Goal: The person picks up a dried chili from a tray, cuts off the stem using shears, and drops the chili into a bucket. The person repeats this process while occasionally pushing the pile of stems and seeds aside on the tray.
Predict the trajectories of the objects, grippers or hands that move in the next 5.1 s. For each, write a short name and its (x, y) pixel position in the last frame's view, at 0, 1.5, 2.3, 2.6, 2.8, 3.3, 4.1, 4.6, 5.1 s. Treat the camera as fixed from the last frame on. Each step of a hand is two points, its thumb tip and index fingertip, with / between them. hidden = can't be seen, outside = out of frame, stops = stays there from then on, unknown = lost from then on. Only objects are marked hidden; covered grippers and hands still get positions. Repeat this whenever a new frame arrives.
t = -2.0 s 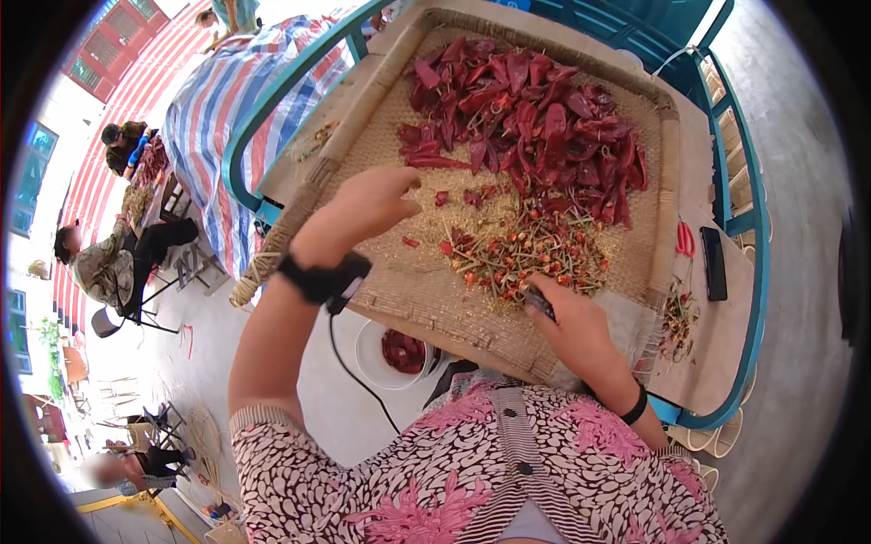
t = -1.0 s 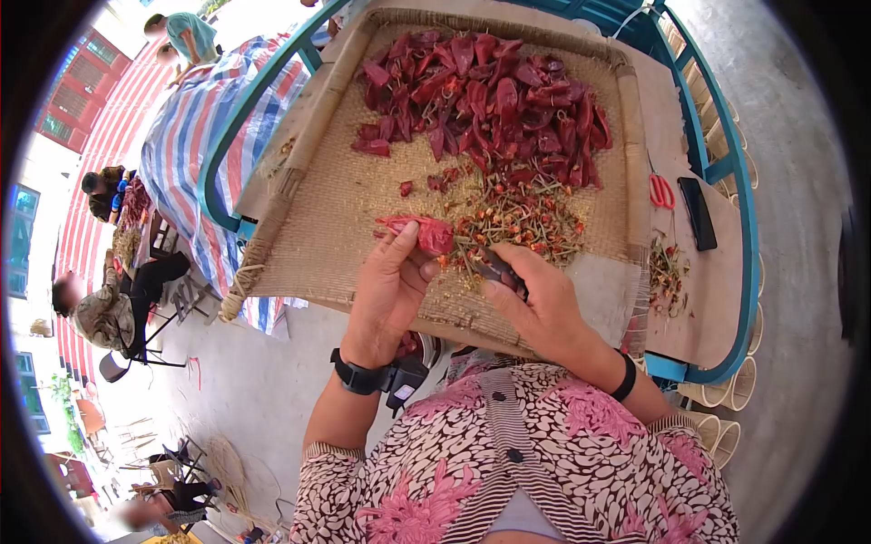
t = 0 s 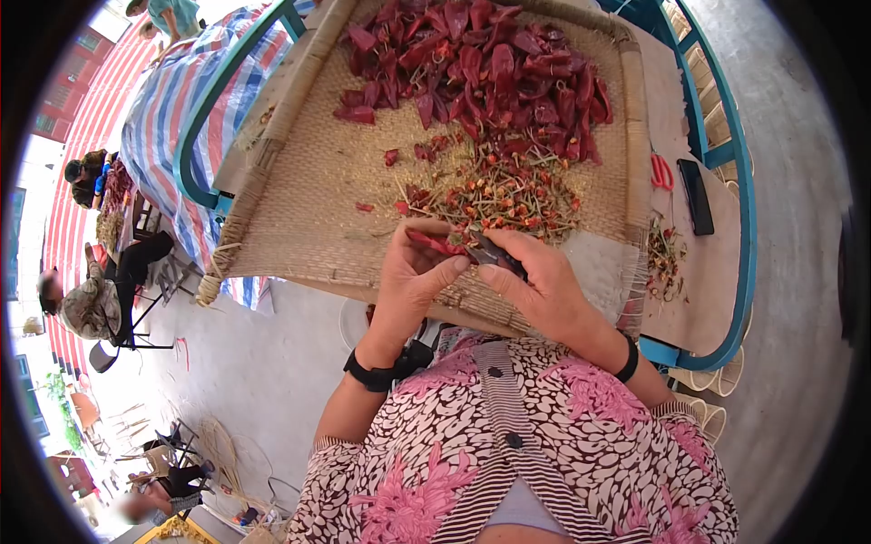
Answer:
small blue-handled shears: (495, 256) (507, 279) (503, 279) (485, 261) (482, 262) (491, 292) (489, 293) (487, 301) (490, 293)
long dried red chili: (433, 242) (441, 257) (440, 250) (430, 256) (435, 266) (432, 270) (433, 267) (429, 273) (423, 266)
left hand: (466, 256)/(446, 226) (459, 259)/(453, 251) (469, 266)/(451, 244) (467, 266)/(456, 242) (464, 270)/(461, 260) (452, 289)/(448, 277) (449, 288)/(446, 275) (449, 300)/(445, 287) (452, 271)/(450, 267)
right hand: (486, 273)/(490, 233) (497, 256)/(482, 276) (508, 254)/(478, 278) (488, 268)/(475, 257) (483, 277)/(481, 249) (498, 273)/(474, 299) (493, 273)/(467, 307) (493, 284)/(469, 319) (486, 278)/(462, 287)

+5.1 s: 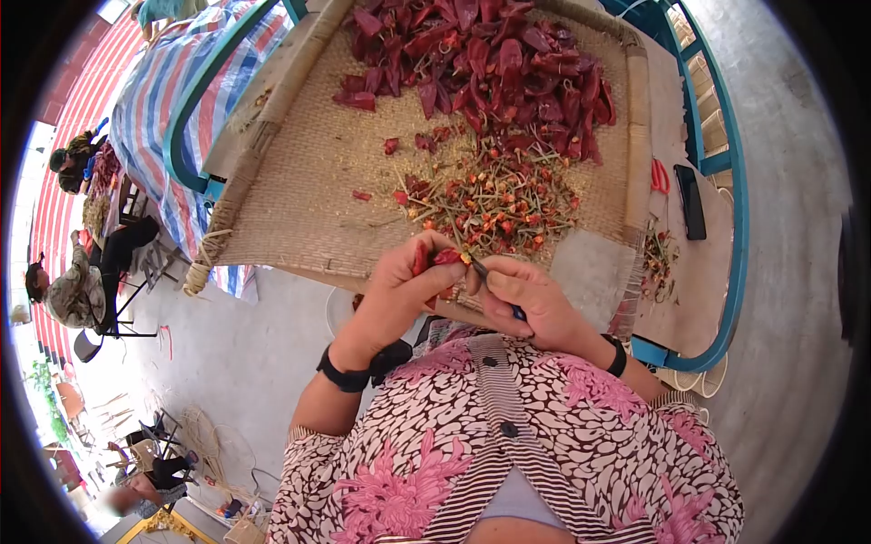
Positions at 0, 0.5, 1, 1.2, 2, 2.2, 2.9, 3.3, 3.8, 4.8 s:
small blue-handled shears: (495, 288) (494, 295) (531, 237) (529, 235) (525, 247) (538, 238) (502, 243) (499, 246) hidden hidden
long dried red chili: (431, 260) (438, 264) (428, 264) (386, 200) hidden hidden (416, 245) (423, 257) (436, 258) (433, 246)
short red chili piece with stem: (392, 146) (392, 146) (392, 146) (392, 146) (388, 137) (397, 135) (453, 228) (461, 241) (474, 244) (480, 225)
left hand: (459, 265)/(455, 261) (450, 268)/(463, 258) (442, 273)/(445, 262) (412, 215)/(408, 189) (391, 147)/(385, 134) (395, 141)/(389, 135) (449, 229)/(439, 216) (453, 234)/(451, 238) (457, 237)/(456, 242) (472, 226)/(466, 214)
right hand: (493, 274)/(467, 281) (502, 277)/(476, 300) (522, 238)/(517, 219) (525, 250)/(533, 205) (524, 262)/(527, 219) (532, 253)/(539, 212) (494, 262)/(498, 218) (491, 267)/(497, 222) (501, 255)/(486, 241) (495, 243)/(497, 219)

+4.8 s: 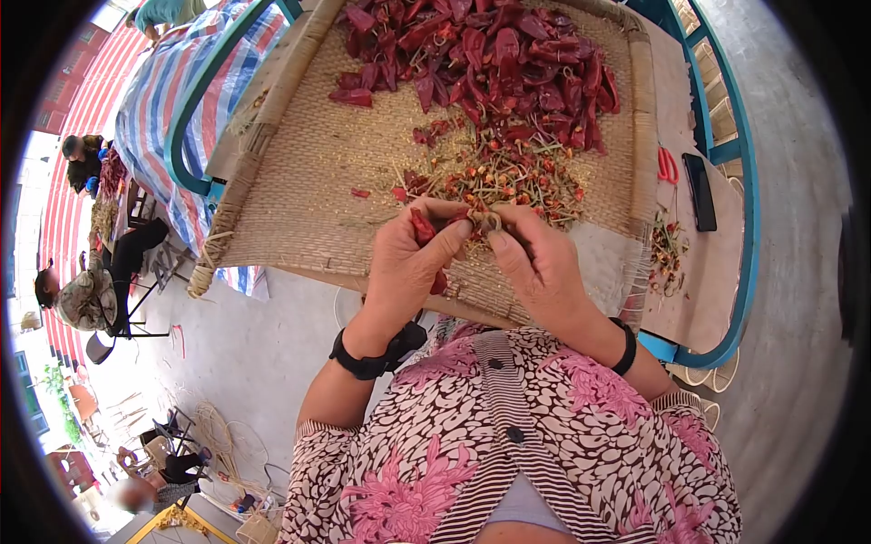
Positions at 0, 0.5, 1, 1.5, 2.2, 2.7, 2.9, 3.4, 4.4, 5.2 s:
small blue-handled shears: hidden (516, 234) (511, 278) (529, 199) (531, 219) (533, 226) (536, 225) (521, 236) (499, 230) (491, 248)
long dried red chili: (427, 245) (436, 249) (431, 280) (385, 312) (356, 309) hidden hidden hidden hidden hidden
short red chili piece with stem: (475, 222) (476, 240) (472, 261) (413, 286) hidden hidden hidden hidden hidden hidden
torn red chili piece: (423, 135) (423, 135) (423, 135) (423, 135) (423, 135) (423, 135) (423, 135) (423, 135) (460, 218) (464, 230)
left hand: (466, 223)/(461, 211) (473, 248)/(466, 246) (461, 262)/(453, 265) (400, 287)/(397, 284) (360, 313)/(354, 313) (365, 314)/(357, 311) (385, 325)/(382, 314) (407, 151)/(431, 132) (456, 232)/(457, 216) (450, 245)/(454, 232)
right hand: (489, 241)/(493, 215) (485, 239)/(504, 212) (486, 233)/(504, 266) (505, 203)/(508, 200) (517, 227)/(527, 197) (523, 237)/(532, 206) (530, 238)/(540, 208) (518, 253)/(526, 226) (490, 242)/(497, 214) (479, 259)/(481, 241)

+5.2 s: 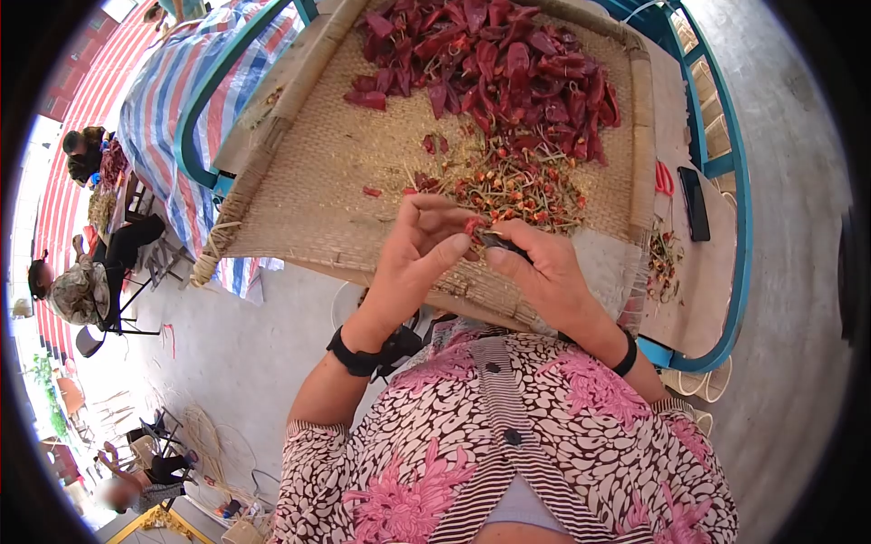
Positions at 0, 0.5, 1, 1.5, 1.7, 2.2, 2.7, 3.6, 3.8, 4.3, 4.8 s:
small blue-handled shears: (502, 245) (517, 286) (519, 282) (505, 255) (502, 256) (523, 233) (526, 233) (527, 235) (536, 233) (532, 227) (531, 228)
torn red chili piece: (475, 228) (475, 258) (482, 255) (478, 245) (476, 245) (389, 257) (413, 258) hidden hidden hidden hidden
left hand: (465, 239)/(467, 228) (464, 253)/(457, 247) (466, 252)/(467, 247) (467, 241)/(469, 235) (468, 238)/(470, 235) (386, 276)/(379, 267) (345, 320)/(345, 318) (419, 264)/(420, 249) (405, 286)/(403, 276) (359, 318)/(349, 308) (349, 231)/(349, 208)
right hand: (491, 255)/(492, 239) (503, 262)/(487, 276) (524, 255)/(504, 282) (504, 261)/(487, 256) (492, 272)/(490, 247) (513, 241)/(521, 226) (526, 244)/(523, 218) (521, 249)/(530, 199) (527, 241)/(535, 195) (519, 238)/(527, 198) (520, 239)/(524, 195)

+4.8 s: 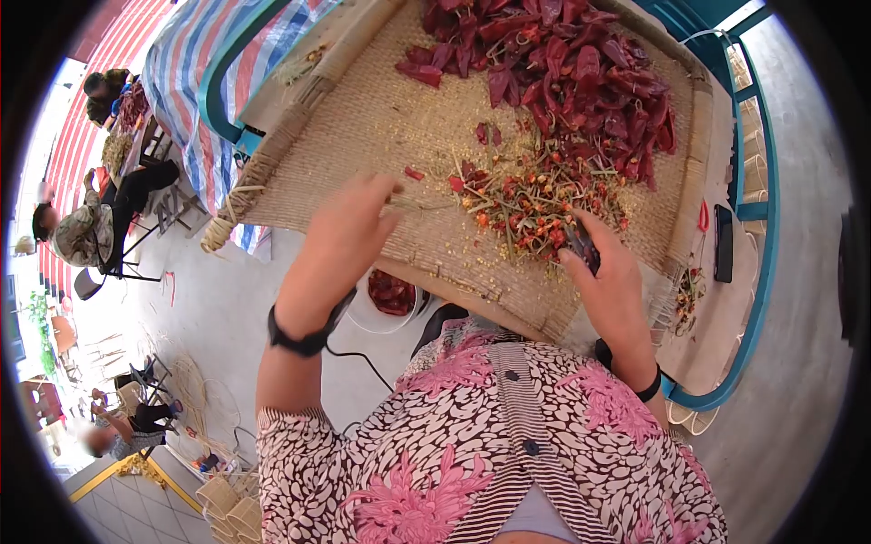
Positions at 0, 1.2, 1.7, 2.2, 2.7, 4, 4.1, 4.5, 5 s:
small blue-handled shears: (581, 245) (595, 249) (590, 249) (595, 250) (602, 259) (537, 228) (552, 226) (587, 231) (585, 235)
small red chili sliver: (414, 174) (428, 173) (459, 145) hidden hidden hidden hidden hidden hidden
dark red chili scrap: (485, 133) (485, 133) (485, 133) (485, 133) (485, 133) (479, 127) (472, 129) (461, 123) hidden
bright red chili scrap: hidden hidden hidden hidden hidden hidden (539, 217) (556, 222) (549, 231)
left hand: (392, 214)/(396, 190) (434, 185)/(438, 175) (458, 151)/(467, 151) (514, 162)/(516, 156) (507, 176)/(516, 174) (486, 144)/(478, 128) (479, 146)/(473, 132) (470, 138)/(463, 131) (528, 212)/(534, 221)
right hand: (569, 254)/(580, 210) (582, 259)/(595, 213) (578, 262)/(592, 218) (578, 257)/(593, 213) (599, 218)/(589, 232) (535, 237)/(541, 223) (540, 230)/(547, 223) (566, 229)/(565, 231) (559, 239)/(555, 244)

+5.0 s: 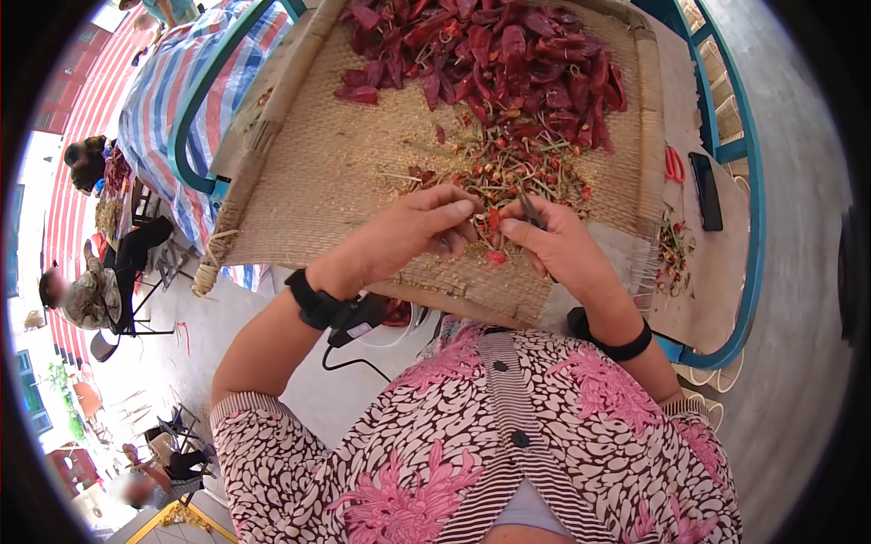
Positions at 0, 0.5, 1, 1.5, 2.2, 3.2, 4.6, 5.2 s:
small blue-handled shears: (532, 215) (531, 214) (532, 219) (526, 227) (583, 249) (512, 252) (589, 274) (598, 262)
bright red chili scrap: (494, 219) (444, 232) hidden hidden hidden hidden hidden hidden
handful of dried red chilies: (357, 87) (357, 87) (357, 87) (357, 87) (377, 87) (386, 200) (523, 293) (507, 278)
left hand: (467, 205)/(480, 212) (436, 226)/(449, 228) (363, 325)/(367, 316) (313, 286)/(328, 255) (375, 107)/(387, 79) (366, 202)/(384, 158) (531, 299)/(537, 245) (536, 297)/(523, 258)
right hand: (504, 224)/(504, 230) (505, 219)/(505, 216) (513, 221)/(515, 213) (507, 231)/(509, 214) (566, 249)/(566, 233) (473, 259)/(476, 240) (571, 288)/(562, 283) (587, 264)/(574, 248)

